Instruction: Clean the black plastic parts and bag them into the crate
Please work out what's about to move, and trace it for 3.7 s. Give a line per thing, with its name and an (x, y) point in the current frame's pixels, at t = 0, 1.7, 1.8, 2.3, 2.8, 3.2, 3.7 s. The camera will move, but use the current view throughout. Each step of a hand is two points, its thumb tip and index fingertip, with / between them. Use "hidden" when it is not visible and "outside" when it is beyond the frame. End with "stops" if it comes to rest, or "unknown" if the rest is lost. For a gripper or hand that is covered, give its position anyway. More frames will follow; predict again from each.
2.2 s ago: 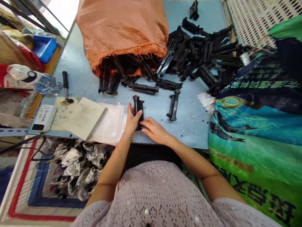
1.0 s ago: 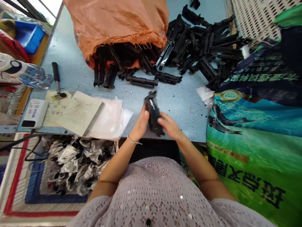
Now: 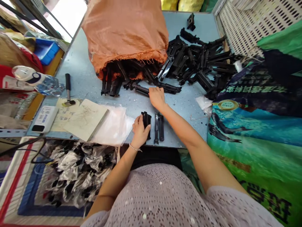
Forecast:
black plastic part: (146, 124) (165, 134) stops
black plastic part: (143, 91) hidden (160, 134) stops
black plastic part: (170, 88) (139, 113) (141, 120) (163, 128) stops
black plastic part: (166, 68) (166, 68) (166, 68) (131, 120) (144, 128) (148, 127) (152, 126)
black plastic part: hidden hidden hidden (167, 86) (167, 90) (145, 119) (129, 117)
right hand: (147, 94)/(146, 92) (145, 115)/(145, 113) (143, 110)/(146, 109) (141, 130)/(146, 133) (161, 100)/(161, 96) (148, 107)/(150, 108) (146, 115)/(147, 117)

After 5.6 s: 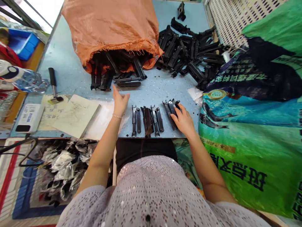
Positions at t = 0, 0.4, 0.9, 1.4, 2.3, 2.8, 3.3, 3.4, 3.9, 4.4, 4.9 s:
black plastic part: (171, 114) (165, 117) stops
black plastic part: (168, 116) (154, 120) stops
black plastic part: (147, 120) (147, 120) (147, 120) (147, 120) (147, 120) (147, 120) (142, 117) (134, 111) (108, 116) (112, 115) (121, 111)
black plastic part: (136, 120) (130, 117) (122, 114) (111, 113) (113, 121) (84, 164) hidden hidden hidden hidden hidden
small clear plastic bag: hidden hidden (107, 122) (100, 126) (102, 119) (86, 157) hidden hidden hidden hidden hidden
small clear plastic bag: hidden hidden hidden hidden hidden hidden hidden hidden (107, 124) (105, 125) (114, 122)
left hand: (129, 92)/(116, 84) (122, 119)/(122, 112) (98, 125)/(97, 126) (88, 126)/(83, 128) unknown
right hand: (170, 115)/(171, 109) (131, 129)/(128, 119) (118, 125)/(116, 122) (105, 122)/(108, 121) (108, 124)/(108, 124) (106, 165)/(89, 160) (147, 117)/(142, 112) (139, 119)/(139, 110) (113, 128)/(115, 126) (113, 121)/(111, 122) (121, 121)/(123, 121)

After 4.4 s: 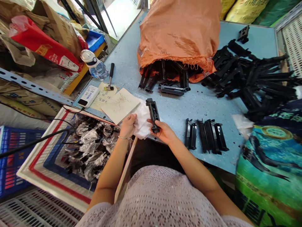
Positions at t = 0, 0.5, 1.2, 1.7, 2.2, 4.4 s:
black plastic part: (153, 115) (162, 114) (162, 124) (121, 147) hidden hidden
small clear plastic bag: (142, 122) (148, 122) (158, 121) (128, 144) hidden hidden
left hand: (135, 114)/(132, 122) (140, 128)/(145, 129) (151, 135)/(159, 126) (118, 157)/(120, 141) (95, 135)/(94, 138) (108, 134)/(106, 139)
right hand: (151, 121)/(148, 121) (159, 123)/(157, 123) (160, 129)/(159, 125) (157, 157)/(147, 147) (191, 139)/(189, 136) (204, 129)/(194, 125)

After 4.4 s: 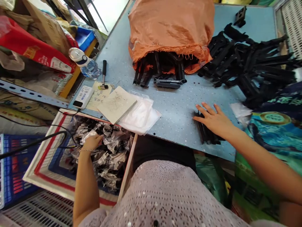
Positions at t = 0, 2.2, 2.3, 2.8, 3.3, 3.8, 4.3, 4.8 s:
black plastic part: hidden (203, 123) (198, 120) (141, 104) (134, 120) (126, 140) hidden hidden
small clear plastic bag: hidden (138, 113) (138, 113) (139, 121) (139, 123) (131, 138) hidden hidden
left hand: (106, 133)/(105, 139) (115, 127)/(115, 132) (121, 125)/(121, 129) (130, 112)/(131, 112) (129, 123)/(134, 112) (133, 158)/(137, 151) (84, 145)/(81, 143) (149, 113)/(152, 107)
right hand: (201, 120)/(192, 117) (203, 127)/(201, 126) (198, 125)/(195, 124) (142, 111)/(142, 112) unknown

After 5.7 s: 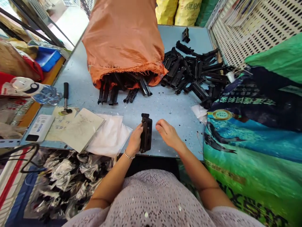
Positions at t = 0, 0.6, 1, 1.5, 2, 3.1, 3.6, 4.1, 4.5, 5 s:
black plastic part: (146, 132) (148, 132) (153, 136) (157, 144) stops
black plastic part: hidden hidden hidden (145, 115) (140, 120) (155, 141) stops
black plastic part: hidden hidden hidden hidden hidden (142, 128) (139, 128) (146, 139) (148, 138) (150, 138)
black plastic part: (200, 92) (200, 92) (200, 92) (200, 92) (200, 92) (200, 92) (200, 92) (199, 88) (143, 128) (137, 128)
left hand: (142, 127)/(146, 121) (147, 127)/(145, 118) (151, 131)/(147, 125) (146, 116)/(135, 105) (139, 116)/(140, 112) (138, 117)/(143, 111) (132, 114)/(133, 115) (145, 125)/(142, 118) (144, 122)/(146, 121) (134, 119)/(134, 114)
right hand: (150, 129)/(151, 129) (148, 119)/(151, 124) (157, 103)/(158, 106) (149, 126)/(151, 125) (143, 130)/(147, 134) (152, 124)/(150, 133) (137, 145)/(143, 144) (189, 93)/(192, 89) (145, 126)/(147, 124) (142, 133)/(144, 139)

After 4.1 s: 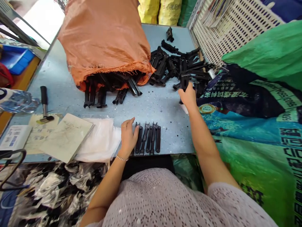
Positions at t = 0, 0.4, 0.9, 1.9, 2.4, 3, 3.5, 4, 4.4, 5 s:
black plastic part: (156, 138) (156, 138) (156, 138) (156, 138) (156, 138) (159, 125) (161, 123) stops
black plastic part: (148, 138) (148, 138) (148, 138) (148, 138) (148, 138) (152, 130) (154, 125) stops
black plastic part: (185, 84) (135, 127) (129, 128) (131, 129) stops
black plastic part: hidden hidden hidden (135, 121) (126, 129) (127, 139) (127, 133) (111, 134) (102, 137) (106, 134)
small clear plastic bag: hidden hidden hidden hidden hidden (99, 141) (102, 139) (100, 145) (97, 155) (102, 147)
left hand: (137, 125)/(134, 117) (135, 121)/(137, 120) (125, 119)/(125, 114) (138, 125)/(130, 110) (121, 125)/(114, 115) (124, 132)/(132, 126) (91, 143)/(85, 138) (94, 142)/(91, 146) (102, 147)/(95, 151) (96, 143)/(98, 139)
right hand: (177, 89)/(179, 85) (137, 125)/(139, 122) (135, 132)/(138, 139) (141, 123)/(140, 116) (136, 145)/(140, 144) (150, 129)/(145, 120) (133, 139)/(132, 135) (114, 142)/(112, 141) (104, 145)/(104, 146) (111, 141)/(109, 142)

